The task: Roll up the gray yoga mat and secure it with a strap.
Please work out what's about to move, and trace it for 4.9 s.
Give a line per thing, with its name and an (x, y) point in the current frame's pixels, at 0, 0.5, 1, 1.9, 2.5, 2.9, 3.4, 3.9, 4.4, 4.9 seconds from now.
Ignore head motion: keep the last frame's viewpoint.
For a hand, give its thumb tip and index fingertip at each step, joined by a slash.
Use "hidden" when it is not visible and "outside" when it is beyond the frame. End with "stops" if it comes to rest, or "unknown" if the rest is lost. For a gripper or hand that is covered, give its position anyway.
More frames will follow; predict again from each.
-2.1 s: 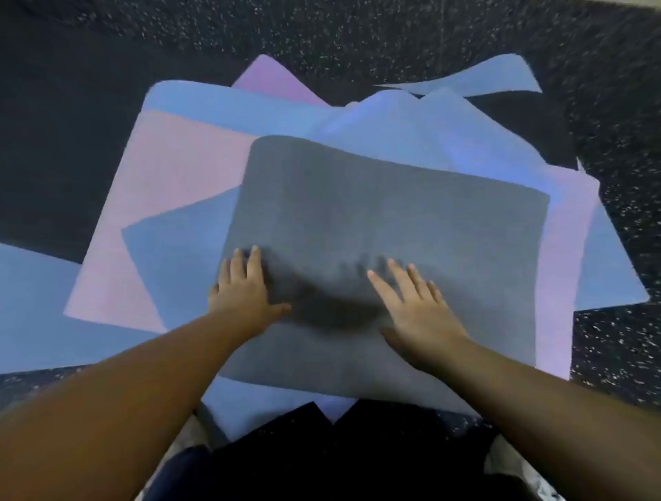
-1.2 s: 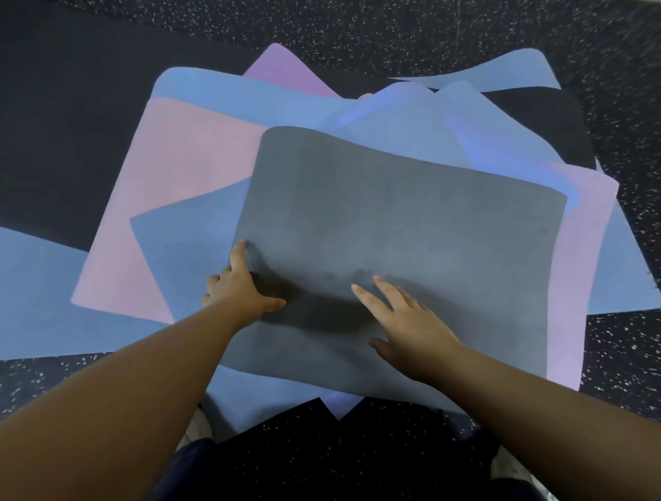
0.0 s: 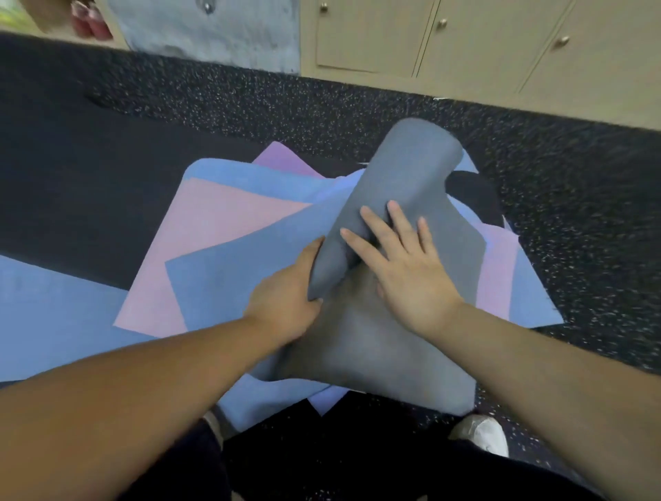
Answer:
gray yoga mat: (387, 269) (445, 240) (394, 218) (335, 311) stops
left hand: (322, 291)/(319, 229) (347, 289)/(412, 189) (264, 257)/(336, 164) (275, 468)/(308, 390) (301, 491)/(310, 438) (311, 462)/(323, 412) (311, 466)/(328, 430) (308, 475)/(322, 450) (309, 446)/(311, 433) (301, 481)/(309, 435)
right hand: (390, 273)/(353, 225) (508, 289)/(517, 207) (486, 311)/(522, 194) (374, 470)/(365, 394) (378, 468)/(364, 414) outside/(370, 443) (385, 476)/(362, 427) (384, 469)/(365, 430) (381, 435)/(372, 419) (383, 460)/(373, 432)

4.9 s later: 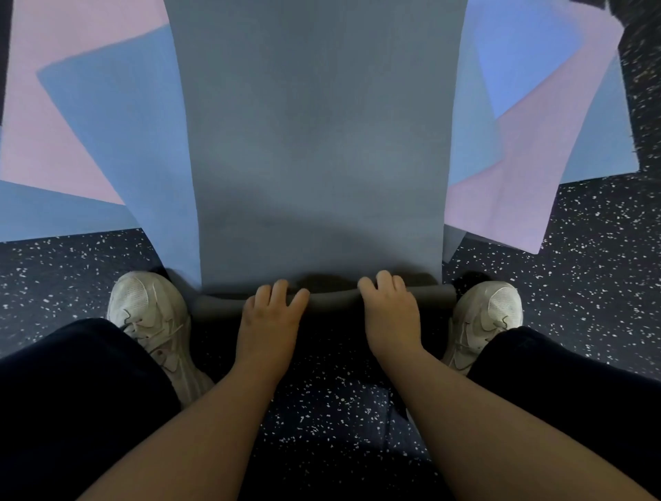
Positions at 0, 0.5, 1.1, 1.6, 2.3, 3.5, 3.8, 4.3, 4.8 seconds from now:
gray yoga mat: (322, 160) (323, 156) (323, 152) (322, 145) (321, 133) (318, 121) (319, 120) (319, 117) (317, 109)
left hand: (286, 347)/(293, 305) (289, 313)/(291, 284) (297, 309)/(300, 279) (295, 316)/(309, 267) (310, 288)/(312, 233) (288, 296)/(306, 234) (289, 280)/(309, 232) (269, 243)/(310, 217) (241, 222)/(296, 188)
right hand: (379, 328)/(368, 302) (369, 330)/(363, 293) (362, 287)/(365, 270) (365, 265)/(368, 256) (347, 325)/(353, 265) (379, 289)/(360, 230) (370, 292)/(362, 226) (375, 291)/(368, 226) (373, 253)/(369, 196)

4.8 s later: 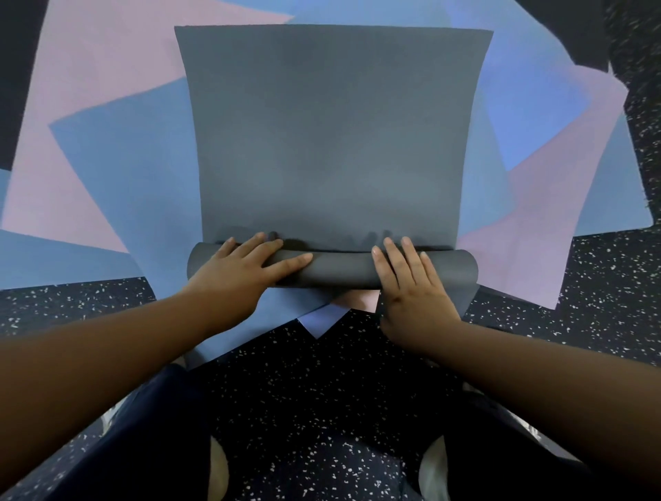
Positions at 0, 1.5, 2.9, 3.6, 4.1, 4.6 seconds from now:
gray yoga mat: (330, 165) (329, 150) (324, 212) (327, 200) (326, 194) (324, 183)
left hand: (248, 275)/(308, 247) (286, 269)/(314, 194) (285, 295)/(301, 236) (280, 258)/(301, 203) (283, 223)/(307, 185) (285, 241)/(307, 192)
right hand: (385, 309)/(380, 249) (385, 264)/(389, 196) (377, 283)/(387, 254) (380, 234)/(383, 214) (385, 287)/(372, 224) (372, 248)/(369, 173)

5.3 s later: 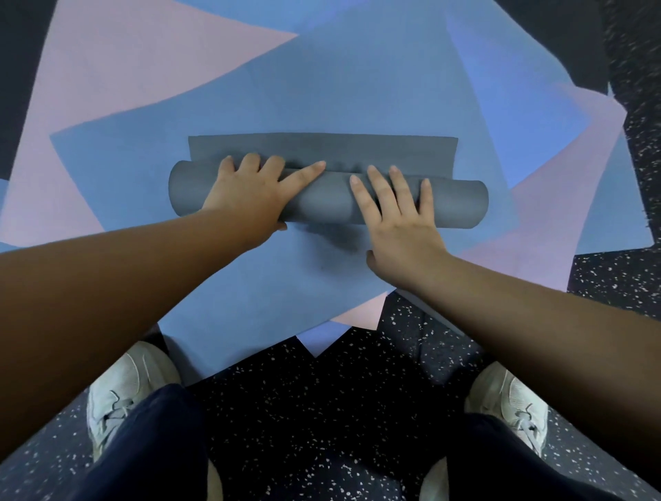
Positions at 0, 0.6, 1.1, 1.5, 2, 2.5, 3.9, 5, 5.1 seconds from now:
gray yoga mat: (327, 188) (328, 281) (326, 274) (326, 272) (317, 273) (246, 301) hidden hidden hidden
left hand: (289, 218)/(318, 152) (276, 329)/(308, 261) (295, 312)/(314, 233) (291, 312)/(303, 222) (269, 317)/(290, 240) (161, 386)/(150, 228) unknown
right hand: (380, 257)/(364, 182) (370, 324)/(355, 272) (374, 329)/(355, 258) (377, 331)/(355, 252) (346, 304)/(321, 223) (331, 400)/(307, 240) unknown

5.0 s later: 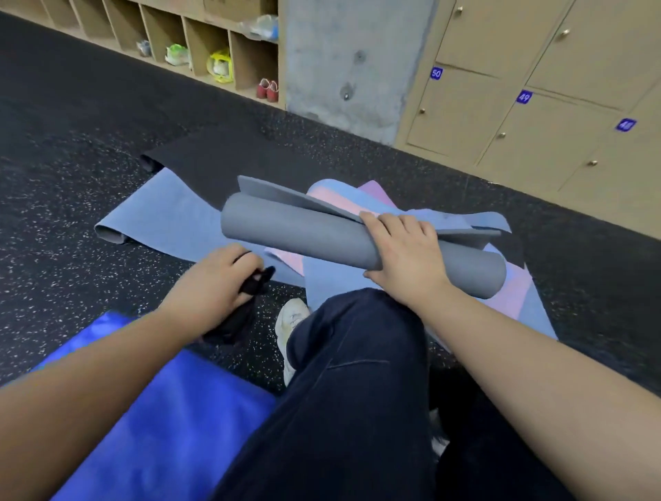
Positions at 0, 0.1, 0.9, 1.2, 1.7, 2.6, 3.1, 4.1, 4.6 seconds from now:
gray yoga mat: (362, 242) (384, 229) (473, 264) (466, 267) (450, 247) (345, 235) (321, 233) (456, 225) (491, 263)
bundle of black straps: (238, 313) (264, 282) (373, 322) (373, 324) (351, 336) stops
black loop strap: hidden hidden hidden hidden hidden outside outside (352, 250) (408, 278)
left hand: (248, 296)/(259, 267) (275, 263)/(282, 241) (395, 300)/(407, 283) (396, 314)/(408, 298) (372, 266)/(382, 257) (185, 458)/(192, 409) outside/(130, 436) (339, 214)/(354, 211) (414, 259)/(430, 259)
right hand: (371, 278)/(373, 216) (384, 266)/(392, 207) (465, 296)/(480, 244) (457, 293)/(474, 242) (443, 281)/(465, 227) (353, 273)/(358, 207) (332, 272)/(331, 197) (445, 258)/(470, 194) (479, 299)/(507, 249)

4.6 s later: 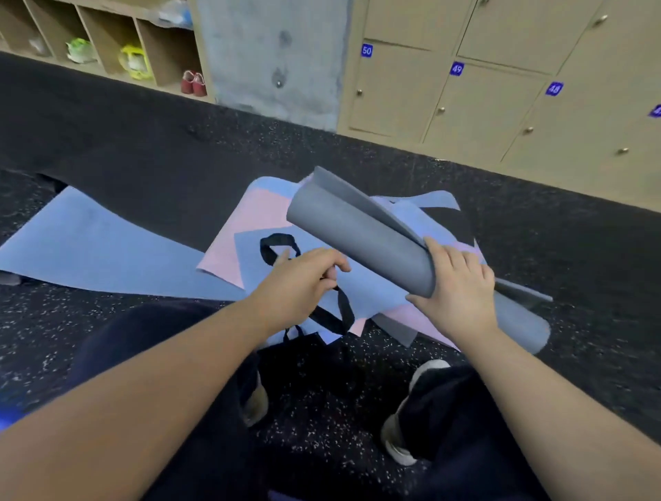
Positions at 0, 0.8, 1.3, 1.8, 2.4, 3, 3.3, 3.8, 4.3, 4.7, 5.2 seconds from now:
gray yoga mat: (415, 263) (356, 254) (354, 285) (355, 283) (415, 303) (417, 324) (408, 318) (409, 258) (402, 258) (392, 239) (384, 238)
black loop strap: (322, 297) (293, 239) hidden hidden hidden hidden hidden (396, 233) (386, 233) (362, 231) (376, 225)
left hand: (325, 275)/(343, 272) (307, 186)/(295, 176) (359, 281)/(349, 228) (359, 260)/(351, 224) (427, 287)/(419, 253) (424, 318)/(417, 280) (405, 299)/(403, 269) (401, 229)/(411, 200) (390, 215)/(410, 201) (374, 225)/(373, 209) (387, 236)/(394, 194)
right hand: (407, 306)/(430, 245) (370, 310)/(386, 264) (333, 304)/(362, 250) (338, 297)/(366, 251) (402, 315)/(440, 255) (410, 339)/(433, 288) (402, 329)/(419, 285) (393, 265)/(421, 228) (383, 248)/(411, 221) (372, 247)/(396, 218) (368, 245)/(385, 213)

